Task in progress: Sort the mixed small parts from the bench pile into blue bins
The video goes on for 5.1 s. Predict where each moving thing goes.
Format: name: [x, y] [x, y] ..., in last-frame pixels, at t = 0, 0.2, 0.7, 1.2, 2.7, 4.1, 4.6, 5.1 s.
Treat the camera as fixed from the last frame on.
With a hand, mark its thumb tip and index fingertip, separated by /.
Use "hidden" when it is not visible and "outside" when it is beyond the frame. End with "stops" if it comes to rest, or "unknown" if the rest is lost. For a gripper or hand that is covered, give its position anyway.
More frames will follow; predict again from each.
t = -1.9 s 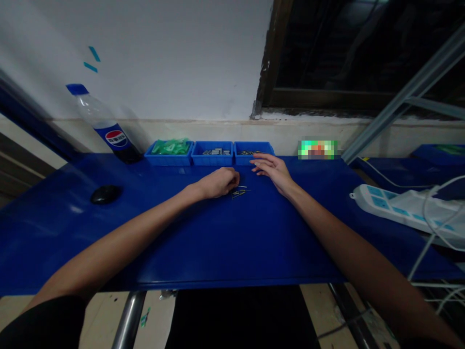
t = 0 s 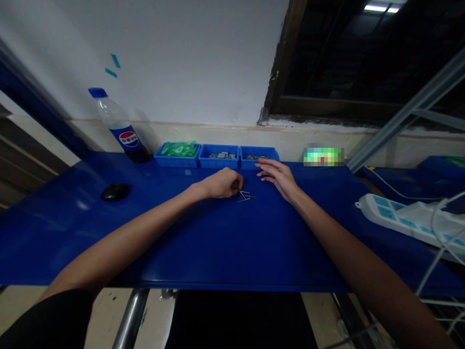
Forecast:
left hand: [234, 191]/[240, 192] [233, 190]/[242, 188] [237, 183]/[246, 179] [247, 183]/[247, 174] [239, 194]/[242, 196] [250, 180]/[247, 178] [238, 189]/[242, 192] [239, 185]/[244, 185]
right hand: [261, 167]/[258, 162] [262, 167]/[258, 162] [258, 172]/[255, 168] [252, 181]/[249, 177] [258, 200]/[258, 194] [252, 182]/[253, 179] [259, 173]/[257, 160] [260, 174]/[258, 168]

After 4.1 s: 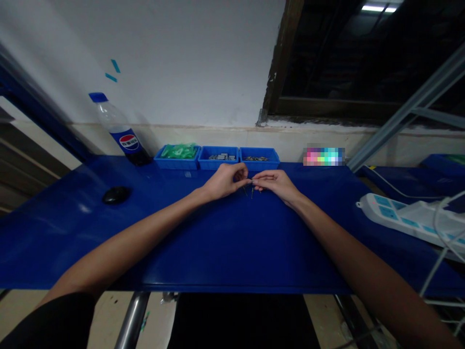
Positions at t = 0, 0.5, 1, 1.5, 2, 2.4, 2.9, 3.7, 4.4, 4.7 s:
thin metal screw: [259, 190] [259, 190] [259, 190] [259, 190] [259, 190] [259, 190] [259, 190] [258, 190] [247, 184] [251, 181]
thin metal screw: [252, 193] [252, 193] [252, 193] [252, 193] [249, 192] [247, 191] [250, 180] hidden hidden hidden
thin metal screw: [245, 192] [244, 192] [244, 187] [250, 181] hidden hidden hidden hidden hidden hidden
left hand: [249, 181]/[247, 179] [238, 191]/[242, 193] [239, 186]/[244, 186] [251, 184]/[249, 179] [248, 192]/[260, 193] [242, 188]/[246, 192] [246, 182]/[251, 174] [248, 195]/[260, 194] [244, 184]/[249, 179] [248, 182]/[245, 176]
right hand: [252, 183]/[252, 180] [258, 174]/[256, 161] [259, 175]/[257, 169] [252, 183]/[250, 180] [258, 172]/[259, 155] [260, 174]/[258, 163] [257, 176]/[254, 175] [259, 174]/[259, 153] [258, 178]/[255, 172] [256, 183]/[254, 179]

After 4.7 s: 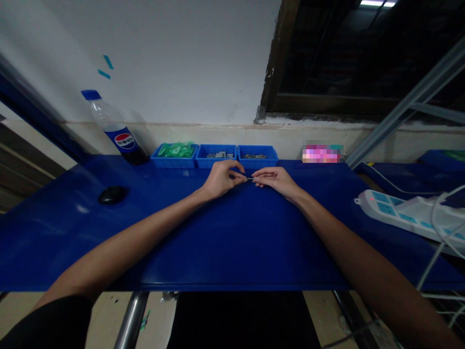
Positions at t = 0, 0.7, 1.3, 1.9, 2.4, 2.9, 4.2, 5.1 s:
blue plastic bin: [217, 155] [217, 155] [217, 155] [217, 155] [217, 155] [217, 155] [217, 159] [213, 164]
bunch of gray plastic wall anchors: [220, 154] [220, 154] [220, 154] [220, 154] [220, 154] [220, 154] [225, 159] [227, 172]
left hand: [246, 180]/[244, 174] [240, 180]/[242, 181] [228, 189]/[228, 190] [225, 188]/[225, 188] [225, 188]/[226, 188] [224, 188]/[226, 188] [213, 171]/[219, 169] [231, 184]/[226, 176]
right hand: [254, 180]/[252, 177] [259, 169]/[258, 155] [248, 181]/[247, 181] [247, 182]/[246, 184] [245, 185]/[243, 186] [246, 184]/[243, 185] [243, 182]/[241, 181] [234, 176]/[240, 174]

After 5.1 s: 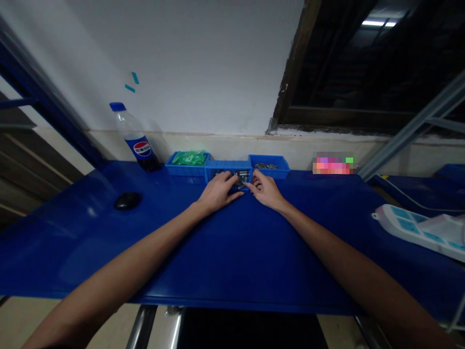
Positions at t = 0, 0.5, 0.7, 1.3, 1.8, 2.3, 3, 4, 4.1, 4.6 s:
blue plastic bin: [228, 174] [229, 172] [229, 172] [229, 172] [230, 170] [229, 160] [228, 165] stops
blue plastic bin: [270, 166] [270, 166] [270, 166] [270, 166] [270, 166] [270, 166] [271, 168] [222, 164] [218, 163] [221, 171]
bunch of gray plastic wall anchors: [238, 180] [241, 181] [241, 183] [240, 191] [241, 198] [239, 196] [245, 196] [239, 201] stops
left hand: [243, 193]/[237, 185] [241, 192]/[235, 188] [241, 193]/[235, 188] [244, 199]/[242, 181] [245, 200]/[245, 194] [228, 198]/[225, 183] [256, 208]/[258, 190] [217, 162]/[215, 148] [211, 158]/[212, 149] [218, 166]/[216, 154]
right hand: [246, 185]/[252, 184] [246, 186]/[248, 184] [247, 187]/[247, 184] [249, 189]/[248, 189] [249, 186]/[246, 186] [246, 164]/[248, 161] [266, 177]/[274, 175] [255, 183]/[258, 170] [244, 192]/[248, 176] [240, 197]/[240, 182]

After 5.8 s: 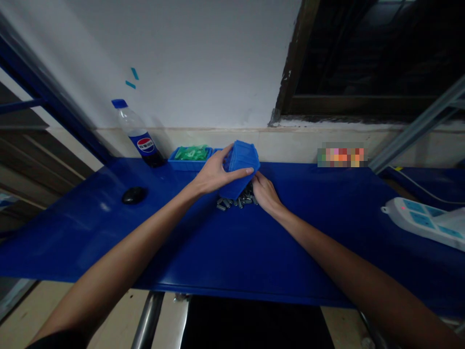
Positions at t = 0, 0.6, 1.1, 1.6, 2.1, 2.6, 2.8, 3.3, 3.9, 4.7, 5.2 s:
blue plastic bin: [190, 160] [190, 160] [190, 160] [190, 160] [190, 160] [190, 160] [190, 160] [190, 160] [180, 161] [213, 164] [239, 148]
blue plastic bin: [240, 167] [256, 164] [269, 147] [269, 159] stops
bunch of small green plastic pieces: [191, 153] [191, 153] [191, 153] [191, 153] [191, 153] [191, 153] [191, 153] [191, 153] [182, 154] [210, 155] [226, 171]
left hand: [249, 173]/[242, 145] [268, 173]/[257, 141] [250, 140]/[246, 129] [241, 177]/[238, 165] [242, 178]/[238, 164] [231, 179]/[231, 171] [230, 183]/[231, 175] [225, 179]/[226, 174] [192, 180]/[190, 185] [221, 166]/[214, 149] [252, 168]/[233, 127]
right hand: [251, 172]/[242, 169] [254, 181]/[251, 172] [266, 157]/[265, 157] [272, 167]/[266, 165] [269, 171]/[263, 161] [254, 172]/[250, 172] [251, 174]/[251, 175] [248, 170]/[249, 172] [196, 166]/[201, 166] [219, 159]/[226, 145] [254, 153]/[234, 144]

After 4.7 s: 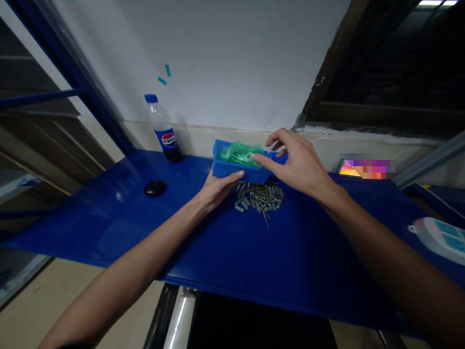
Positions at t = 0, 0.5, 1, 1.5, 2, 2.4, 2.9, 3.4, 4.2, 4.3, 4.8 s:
blue plastic bin: [246, 165] [275, 151] [278, 166] [274, 169] [268, 178] [266, 165] [257, 143] [222, 137] [209, 158] stops
bunch of small green plastic pieces: [242, 155] [253, 173] [263, 189] stops
left hand: [249, 167]/[238, 149] [283, 172]/[265, 130] [285, 176]/[278, 149] [280, 178]/[277, 153] [278, 187]/[277, 161] [275, 174]/[271, 147] [259, 140]/[239, 104] [212, 158]/[198, 131] [220, 170]/[216, 158] [223, 170]/[220, 158] [248, 163]/[245, 157]
right hand: [252, 160]/[256, 146] [293, 157]/[264, 146] [287, 166]/[272, 166] [279, 176]/[278, 194] [285, 188]/[295, 207] [296, 177]/[307, 198] [251, 174]/[249, 167] [234, 155]/[236, 154] [256, 158]/[259, 154] [264, 161]/[270, 157] [274, 166]/[273, 160]

